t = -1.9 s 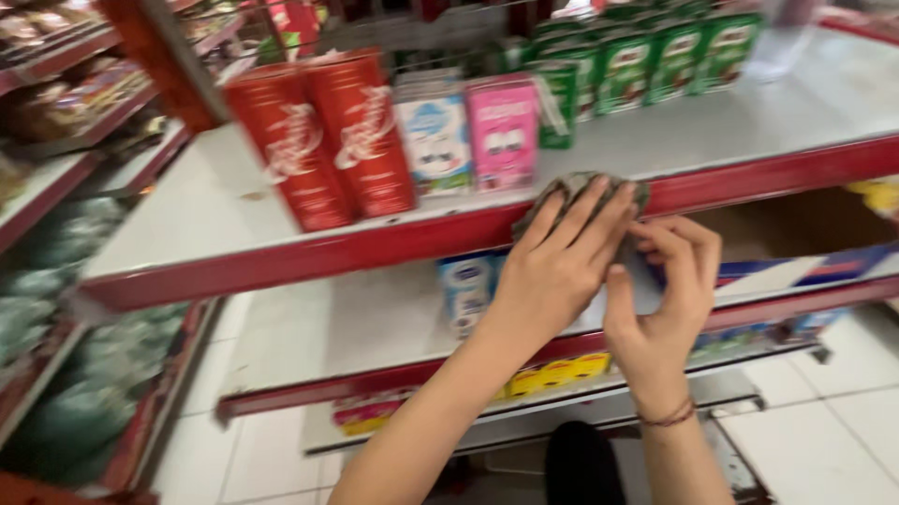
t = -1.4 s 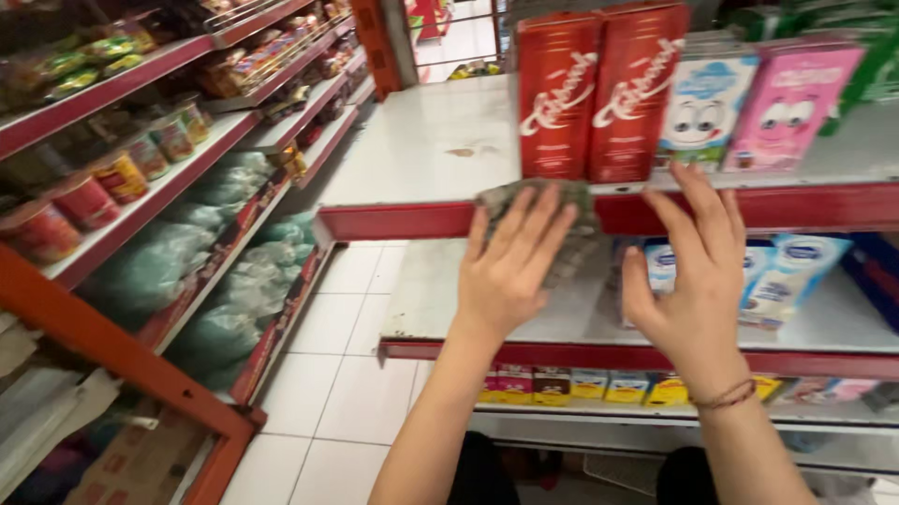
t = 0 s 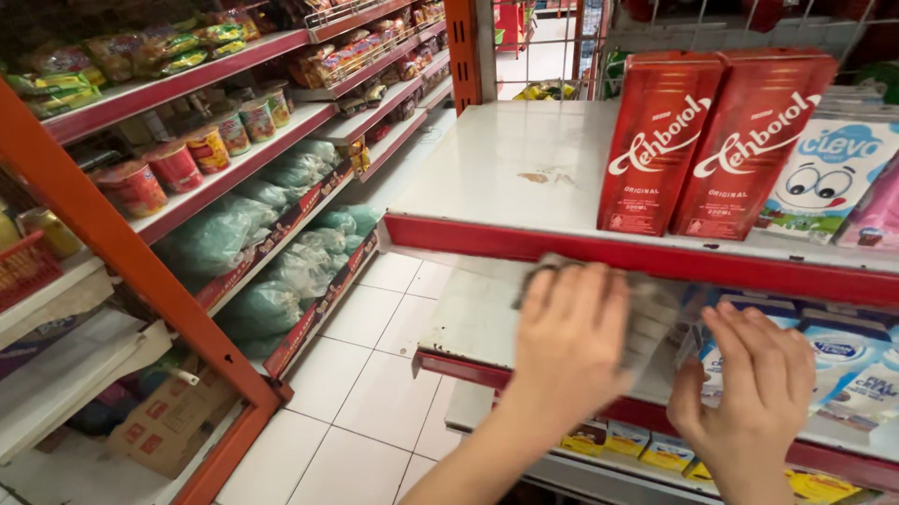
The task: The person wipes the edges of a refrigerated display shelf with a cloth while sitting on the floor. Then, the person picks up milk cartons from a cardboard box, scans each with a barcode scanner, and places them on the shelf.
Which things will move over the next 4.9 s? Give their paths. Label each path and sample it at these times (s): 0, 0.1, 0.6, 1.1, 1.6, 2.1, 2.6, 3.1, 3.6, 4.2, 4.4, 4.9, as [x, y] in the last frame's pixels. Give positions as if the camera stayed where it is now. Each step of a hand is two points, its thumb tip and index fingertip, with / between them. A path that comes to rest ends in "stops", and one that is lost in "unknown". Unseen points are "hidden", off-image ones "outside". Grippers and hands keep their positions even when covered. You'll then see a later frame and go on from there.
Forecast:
grey-green checked cloth: [611, 309] [669, 326] [504, 303] [657, 327] [493, 297] [891, 340] outside outside outside outside outside outside
left hand: [626, 350]/[621, 277] [672, 351]/[673, 284] [520, 334]/[510, 268] [653, 337]/[662, 290] [523, 318]/[508, 266] outside outside outside unknown
right hand: [702, 365]/[715, 317] [696, 367]/[722, 321] [703, 368]/[712, 323] [704, 375]/[716, 337] [702, 369]/[717, 322] outside outside outside outside outside outside outside

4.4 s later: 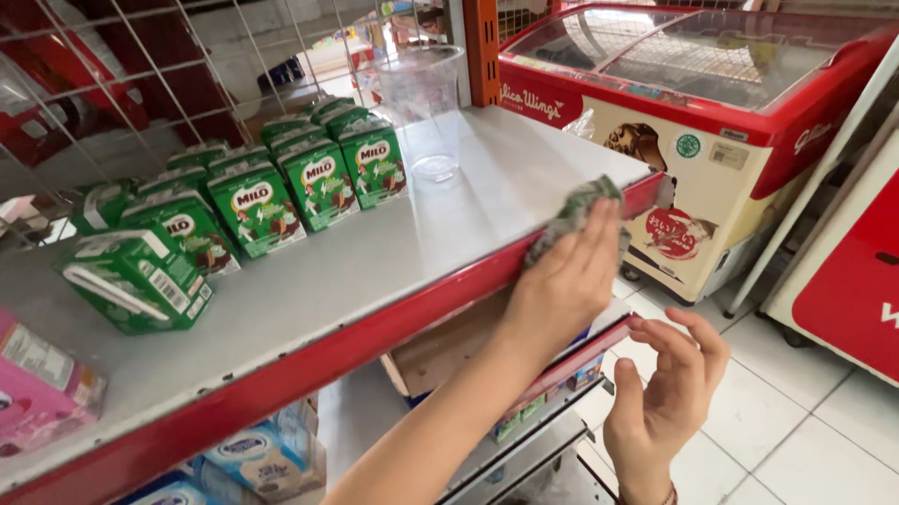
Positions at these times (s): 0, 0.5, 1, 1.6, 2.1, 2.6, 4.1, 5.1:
grey-green checked cloth: [579, 224] [607, 210] [410, 289] outside outside outside outside outside
left hand: [601, 259]/[606, 211] [616, 263]/[617, 230] [429, 344]/[434, 308] outside outside outside outside outside
right hand: [623, 352]/[647, 322] [605, 351]/[627, 319] [445, 413]/[455, 387] outside outside outside outside outside

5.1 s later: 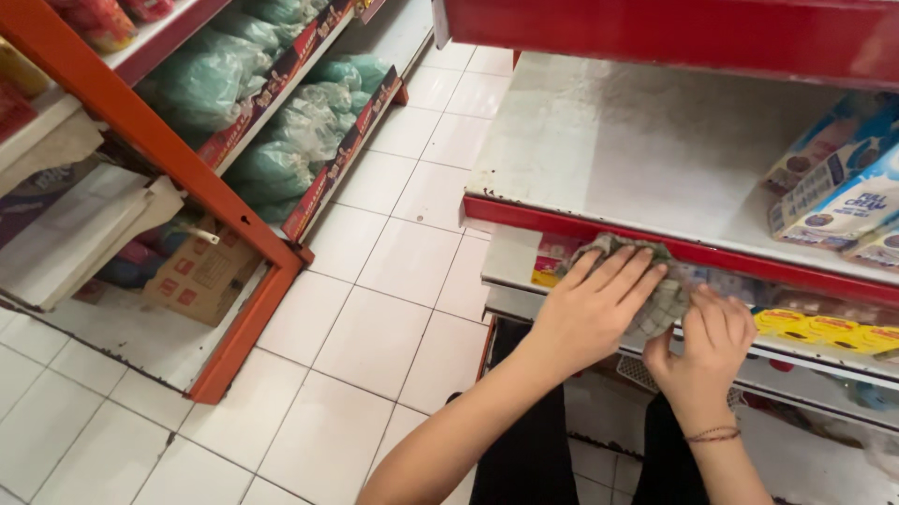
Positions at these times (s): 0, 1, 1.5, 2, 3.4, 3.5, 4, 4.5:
grey-green checked cloth: [635, 281] [582, 274] [589, 272] [822, 302] outside outside outside outside
left hand: [623, 305]/[654, 264] [574, 286]/[587, 242] [588, 280]/[598, 242] [842, 307]/[885, 283] outside outside outside outside
right hand: [668, 328]/[681, 301] [664, 318]/[664, 293] [665, 322]/[670, 294] [873, 377]/outside outside outside outside outside

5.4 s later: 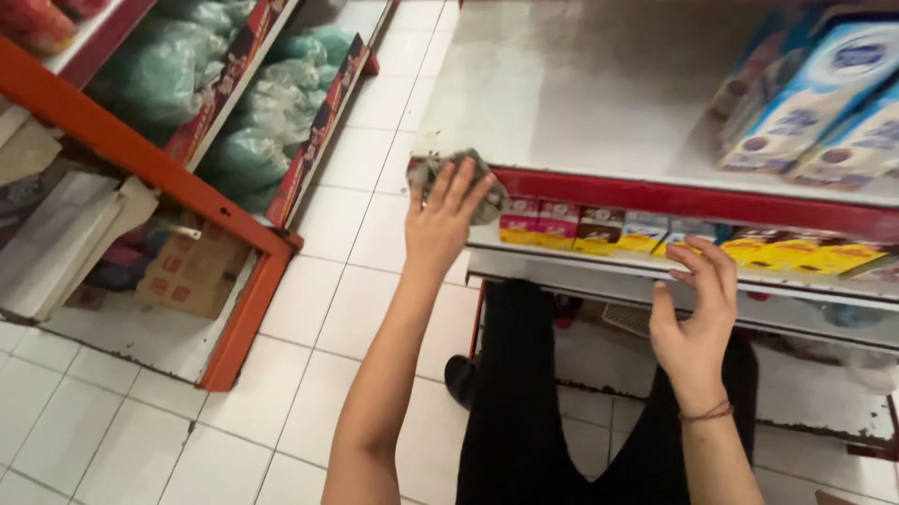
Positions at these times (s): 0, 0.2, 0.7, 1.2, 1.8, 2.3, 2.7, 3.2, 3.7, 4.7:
grey-green checked cloth: [458, 185] [451, 191] [494, 267] [646, 277] [557, 273] [529, 274] [489, 265] [571, 273] [774, 285] outside
left hand: [457, 202]/[489, 170] [450, 210]/[469, 176] [498, 280]/[513, 254] [641, 298]/[680, 277] [561, 280]/[593, 266] [530, 289]/[550, 262] [491, 276]/[505, 246] [572, 288]/[593, 260] [774, 306]/[818, 283] outside
right hand: [663, 284]/[671, 249] [637, 290]/[644, 258] [651, 323]/[654, 296] [692, 311]/[690, 294] [663, 302]/[669, 266] [621, 301]/[623, 264] [623, 300]/[628, 263] [648, 297]/[667, 246] [847, 360]/[876, 317] outside

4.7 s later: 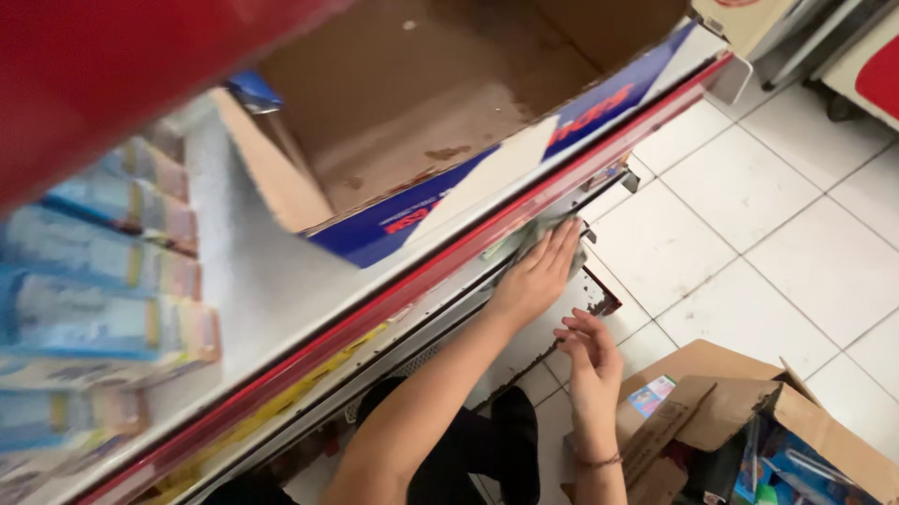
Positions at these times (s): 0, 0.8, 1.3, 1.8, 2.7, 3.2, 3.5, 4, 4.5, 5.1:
grey-green checked cloth: [551, 245] [520, 267] [270, 465] outside outside outside outside outside outside outside
green spray bottle: [766, 495] [766, 495] [766, 495] [766, 495] [766, 495] [766, 495] [766, 495] [766, 495] outside outside
left hand: [559, 268]/[570, 228] [530, 291]/[542, 255] [332, 435]/[344, 401] outside outside outside outside outside/[678, 483] outside outside
right hand: [574, 341]/[575, 316] [553, 346]/[550, 324] [383, 414]/[379, 395] outside outside outside outside outside outside outside

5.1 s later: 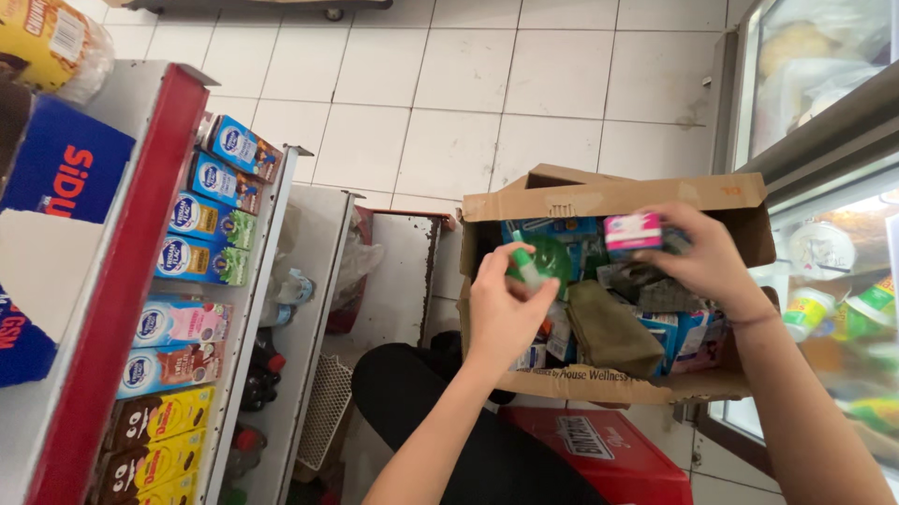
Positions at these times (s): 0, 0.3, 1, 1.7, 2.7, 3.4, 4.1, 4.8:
green spray bottle: [539, 267] [581, 261] [548, 269] [548, 269] hidden hidden hidden hidden
blue and pink milk carton: [635, 238] [699, 285] [639, 324] [524, 358] outside outside outside outside
black barcode scanner: [497, 279] [497, 279] [455, 363] [396, 484] outside outside outside outside
left hand: [555, 280]/[532, 248] [565, 258]/[564, 231] [494, 309]/[510, 299] [335, 487]/[389, 450] outside outside outside outside
right hand: [639, 255]/[640, 216] [748, 246]/[687, 242] [680, 287]/[618, 290] [538, 319]/[489, 319] outside outside outside outside

